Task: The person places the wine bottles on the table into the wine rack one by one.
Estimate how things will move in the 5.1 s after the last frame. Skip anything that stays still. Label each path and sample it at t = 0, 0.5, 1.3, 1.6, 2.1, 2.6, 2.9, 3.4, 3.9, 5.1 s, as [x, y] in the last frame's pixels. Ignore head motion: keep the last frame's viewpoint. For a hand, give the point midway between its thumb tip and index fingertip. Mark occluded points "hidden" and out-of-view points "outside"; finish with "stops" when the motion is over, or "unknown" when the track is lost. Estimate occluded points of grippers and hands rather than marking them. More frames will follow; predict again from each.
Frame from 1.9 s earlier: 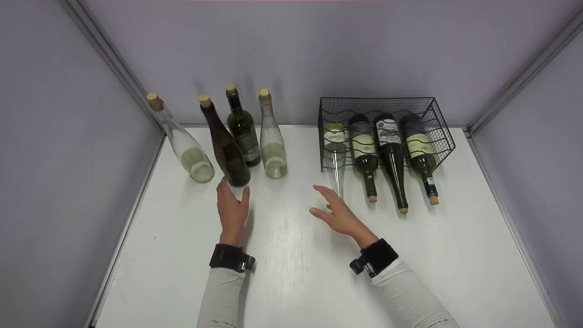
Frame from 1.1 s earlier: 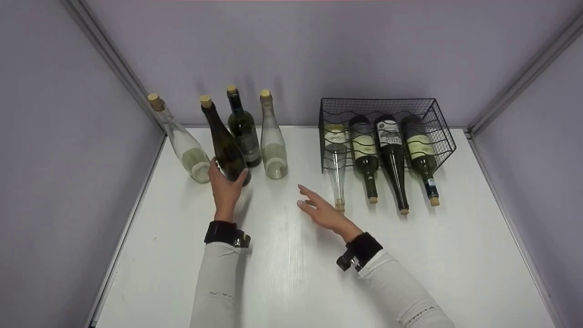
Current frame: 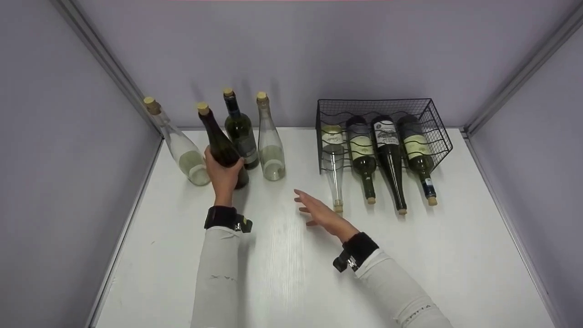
tall tapered dark olive wine bottle: [223, 151] [230, 160] [254, 177] [262, 182] [271, 191] [270, 192] [272, 193] [280, 199] [296, 204] [336, 180]
left hand: [226, 150] [232, 158] [255, 173] [264, 178] [272, 187] [273, 189] [278, 191] [285, 196] [299, 201] [318, 201]
right hand: [297, 192] [296, 193] [296, 184] [297, 182] [304, 186] [301, 198] [307, 203] [316, 211] [336, 218] [368, 207]

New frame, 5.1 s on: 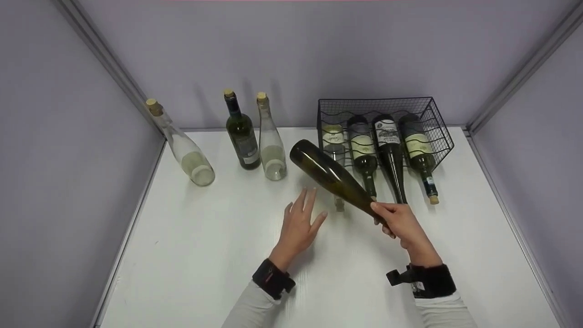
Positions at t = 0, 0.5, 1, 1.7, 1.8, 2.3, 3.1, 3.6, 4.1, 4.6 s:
tall tapered dark olive wine bottle: [336, 179] [345, 168] [364, 159] [381, 150] [385, 149] [410, 143] [433, 137] stops
right hand: [369, 206] [377, 200] [387, 191] [401, 180] [405, 179] [428, 173] [447, 164] [447, 162] [444, 167] [441, 171]

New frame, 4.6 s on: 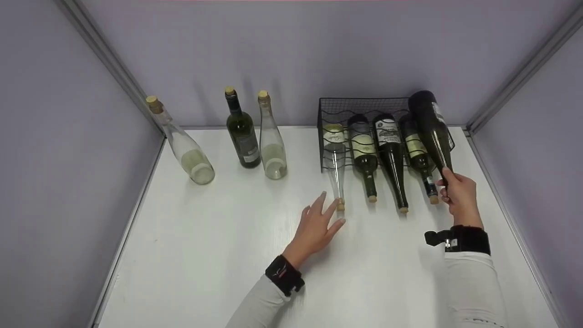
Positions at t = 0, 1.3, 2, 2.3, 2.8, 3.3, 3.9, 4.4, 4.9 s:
right hand: [442, 170] [443, 170] [449, 164] [428, 160] [379, 172] [347, 183] [319, 188] [313, 184] [313, 184]

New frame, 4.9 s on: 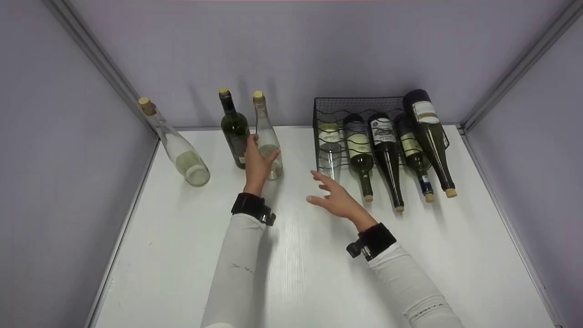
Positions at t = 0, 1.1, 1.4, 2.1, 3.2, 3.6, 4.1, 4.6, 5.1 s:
clear wine bottle with white and gold label: [267, 141] [284, 154] [291, 161] [297, 171] [296, 167] [304, 163] [318, 158] [340, 151] [367, 149]
left hand: [266, 142] [284, 154] [290, 162] [299, 172] [305, 174] [305, 173] [315, 177] [320, 181] [325, 185]
right hand: [309, 184] [312, 180] [311, 176] [317, 178] [317, 207] [323, 202] [334, 199] [352, 189] [372, 185]

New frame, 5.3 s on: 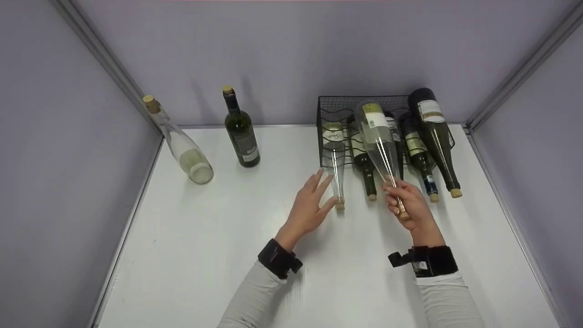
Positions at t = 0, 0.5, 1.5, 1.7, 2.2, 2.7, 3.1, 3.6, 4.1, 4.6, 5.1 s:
clear wine bottle with white and gold label: [381, 146] [394, 142] [403, 135] stops
left hand: [333, 186] [340, 189] [341, 194] [342, 194] [341, 196] [341, 196] [341, 196] [341, 197] [342, 198] [338, 197] [322, 191]
right hand: [384, 183] [396, 179] [400, 168] [400, 168] [402, 163] [404, 161] [409, 161] [410, 160] [411, 160] [412, 161] [396, 161]

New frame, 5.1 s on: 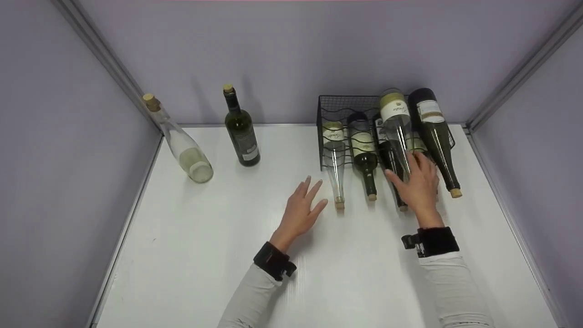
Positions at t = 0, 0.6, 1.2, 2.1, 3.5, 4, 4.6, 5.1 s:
green wine bottle with grey label: [240, 129] [240, 129] [240, 129] [240, 129] [240, 130] [243, 134] [247, 144] [258, 150]
left hand: [322, 190] [301, 187] [266, 177] [237, 144] [234, 119] [238, 123] [245, 131] [258, 139]
right hand: [396, 161] [358, 178] [336, 190] [318, 187] [314, 183] [313, 182] [312, 177] [309, 181]

